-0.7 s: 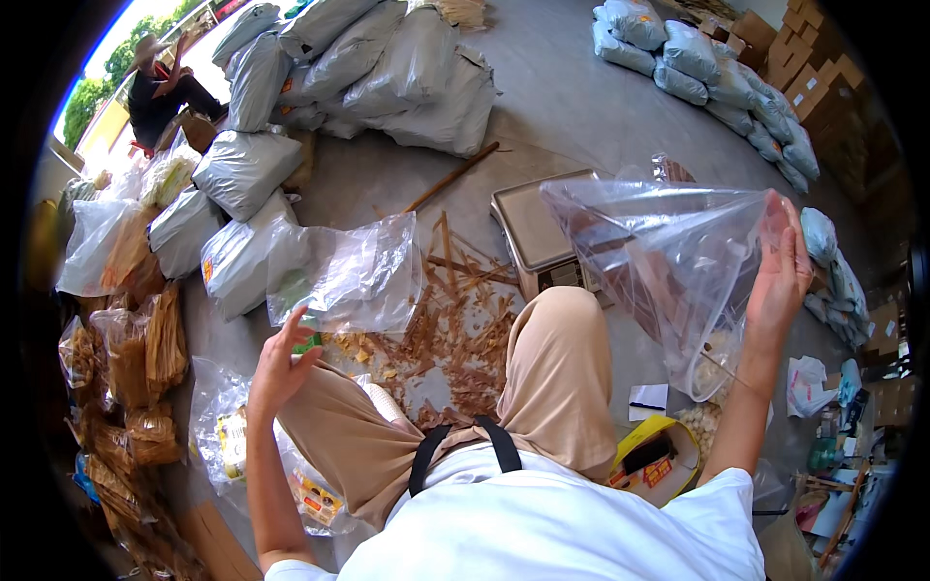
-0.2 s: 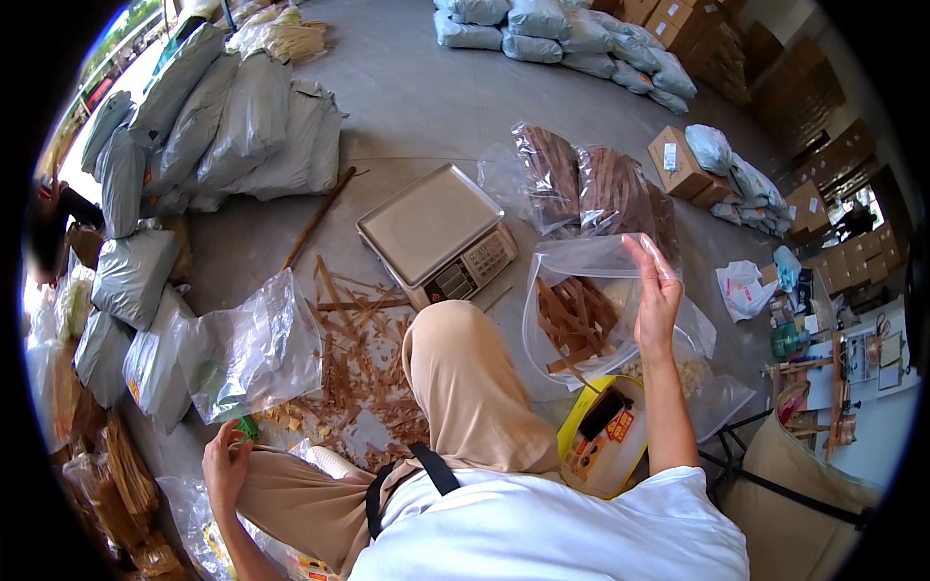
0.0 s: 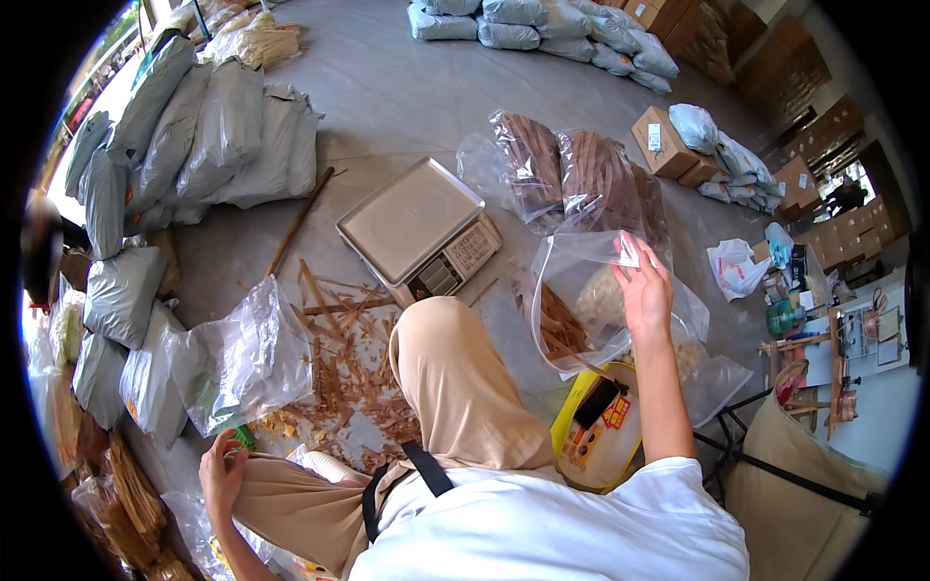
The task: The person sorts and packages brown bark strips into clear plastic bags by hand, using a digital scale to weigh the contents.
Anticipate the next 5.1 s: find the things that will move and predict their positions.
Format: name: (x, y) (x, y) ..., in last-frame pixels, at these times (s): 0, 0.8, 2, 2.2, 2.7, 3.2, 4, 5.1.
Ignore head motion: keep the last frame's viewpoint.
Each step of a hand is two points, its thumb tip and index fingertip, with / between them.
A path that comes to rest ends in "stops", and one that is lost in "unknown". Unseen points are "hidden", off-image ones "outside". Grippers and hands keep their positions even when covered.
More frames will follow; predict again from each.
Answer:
clear zip bag with a few bark strips: (578, 302) (578, 322) (702, 295) (685, 297) (744, 271) (694, 311) stops
left hand: (243, 456)/(231, 433) (239, 450)/(228, 427) (238, 435)/(229, 415) (237, 436)/(230, 416) (239, 428)/(231, 408) (237, 427)/(230, 409) (193, 415)/(193, 412) (232, 374)/(245, 380)
right hand: (647, 248)/(631, 235) (630, 267)/(618, 262) (747, 299)/(755, 287) (748, 279)/(753, 269) (783, 261)/(790, 248) (668, 347)/(669, 338) (568, 364)/(568, 362) (558, 373)/(575, 360)

